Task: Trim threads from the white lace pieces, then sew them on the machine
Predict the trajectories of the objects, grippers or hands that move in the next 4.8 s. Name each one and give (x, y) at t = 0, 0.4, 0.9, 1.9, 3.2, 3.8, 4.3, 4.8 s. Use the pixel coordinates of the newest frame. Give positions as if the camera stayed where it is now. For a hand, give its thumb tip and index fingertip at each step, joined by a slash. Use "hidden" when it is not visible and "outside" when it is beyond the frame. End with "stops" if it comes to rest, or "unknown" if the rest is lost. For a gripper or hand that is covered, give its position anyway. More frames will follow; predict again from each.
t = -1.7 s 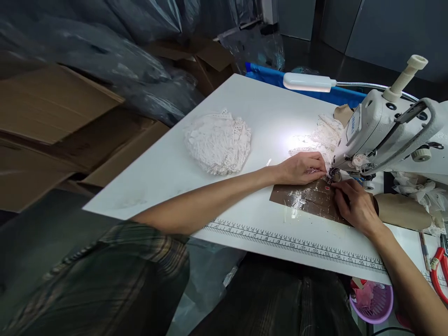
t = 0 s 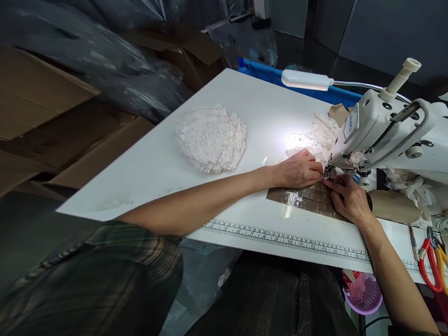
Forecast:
blue thread snips: hidden hidden hidden hidden hidden hidden (353, 191) (330, 175)
white lace piece: (307, 153) (304, 153) (304, 152) (304, 144) (292, 171) (293, 173) (293, 175) (296, 181)
left hand: (320, 178)/(317, 182) (317, 182)/(314, 184) (316, 186)/(317, 181) (306, 162)/(322, 167) (307, 169)/(319, 158) (312, 171)/(318, 163) (309, 176)/(320, 161) (319, 178)/(326, 165)
right hand: (331, 190)/(322, 182) (330, 191)/(321, 180) (331, 189)/(327, 178) (342, 182)/(341, 178) (348, 181)/(346, 185) (345, 178)/(347, 187) (349, 195)/(349, 197) (334, 173)/(326, 191)

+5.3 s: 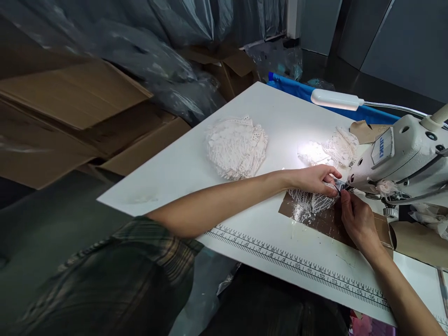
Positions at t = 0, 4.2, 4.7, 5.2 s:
blue thread snips: (343, 191) (374, 204) stops
white lace piece: (311, 197) (334, 161) stops
white lace piece: hidden (234, 152) (322, 218) (324, 206)
left hand: (334, 195)/(344, 179) (248, 125)/(253, 132) (333, 195)/(340, 194) (333, 213)/(335, 198)

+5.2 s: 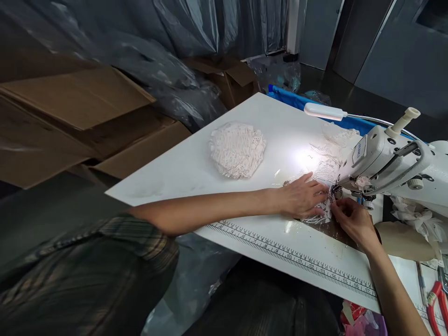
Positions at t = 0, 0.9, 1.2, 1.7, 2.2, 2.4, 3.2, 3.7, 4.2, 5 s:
left hand: (323, 212)/(326, 198) (324, 211)/(324, 211) (323, 212)/(322, 213) (324, 213)/(321, 216) (322, 212)/(321, 215) (322, 212)/(321, 216) (320, 206)/(321, 208) (322, 210)/(322, 205) stops
right hand: (332, 204)/(334, 208) (335, 213)/(328, 211) (340, 210)/(332, 204) (334, 215)/(325, 202) (343, 213)/(334, 204) (343, 212)/(334, 205) (332, 224)/(321, 214) stops

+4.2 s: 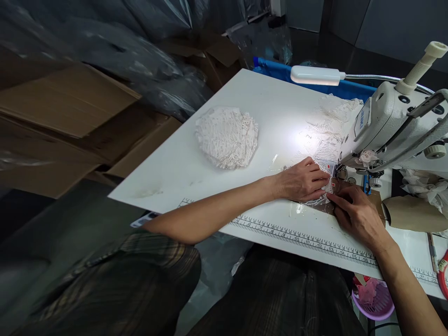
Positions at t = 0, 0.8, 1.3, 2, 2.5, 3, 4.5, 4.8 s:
white lace piece: (314, 184) (315, 184) (315, 176) (315, 173) (317, 171) (318, 168) (321, 159) (320, 159)
left hand: (325, 191)/(325, 186) (327, 192)/(328, 186) (326, 182)/(333, 181) (327, 181)/(333, 179) (327, 181)/(335, 181) (328, 180)/(332, 181) (329, 174)/(327, 176) (327, 180)/(331, 181)
right hand: (337, 204)/(325, 195) (337, 204)/(325, 194) (336, 201)/(325, 187) (339, 199)/(328, 187) (339, 196)/(328, 186) (339, 196)/(328, 186) (353, 182)/(347, 179) (348, 185)/(343, 181)

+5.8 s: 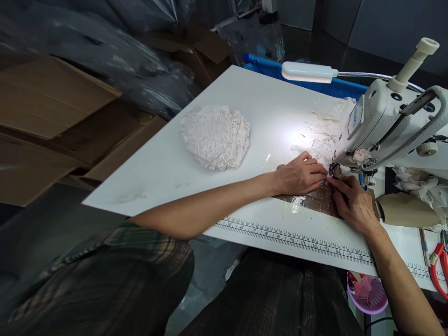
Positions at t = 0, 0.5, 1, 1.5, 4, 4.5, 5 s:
stack of white lace pieces: (216, 137) (216, 137) (216, 137) (216, 137) (224, 142) (235, 139) (245, 129)
left hand: (322, 179)/(323, 181) (322, 182)/(324, 182) (320, 183)/(324, 180) (321, 183)/(325, 175) (237, 124)/(206, 94) (272, 145)/(259, 119) (288, 163)/(281, 160)
right hand: (336, 189)/(326, 179) (335, 190)/(326, 180) (333, 189)/(328, 178) (349, 175)/(344, 188) (336, 194)/(333, 185) stops

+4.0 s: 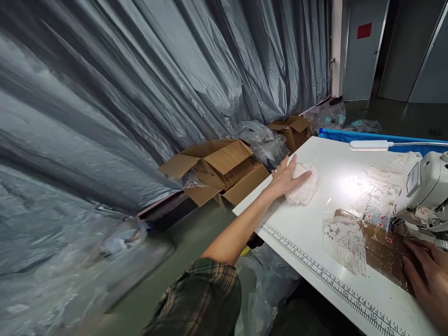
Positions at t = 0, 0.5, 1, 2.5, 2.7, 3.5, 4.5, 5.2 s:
white lace piece: (372, 200) (372, 200) (372, 200) (372, 200) (372, 200) (372, 200) (375, 184) (385, 180)
white lace piece: (344, 243) (344, 243) (344, 243) (357, 246) (362, 248) (362, 248) (362, 222) (369, 221)
stack of white lace pieces: (300, 184) (306, 182) (315, 177) stops
left hand: (312, 174)/(298, 156) (334, 190)/(325, 169) (346, 207)/(340, 203) (364, 220)/(359, 216) (379, 235)/(381, 236) (381, 240)/(377, 239) (393, 196)/(399, 193) (374, 222)/(373, 227)
right hand: (404, 254)/(398, 241) (405, 254)/(400, 240) (405, 252)/(400, 240) (401, 250)/(398, 236) (408, 249)/(403, 246) (387, 253)/(386, 264) (399, 249)/(379, 238) (400, 253)/(383, 250)

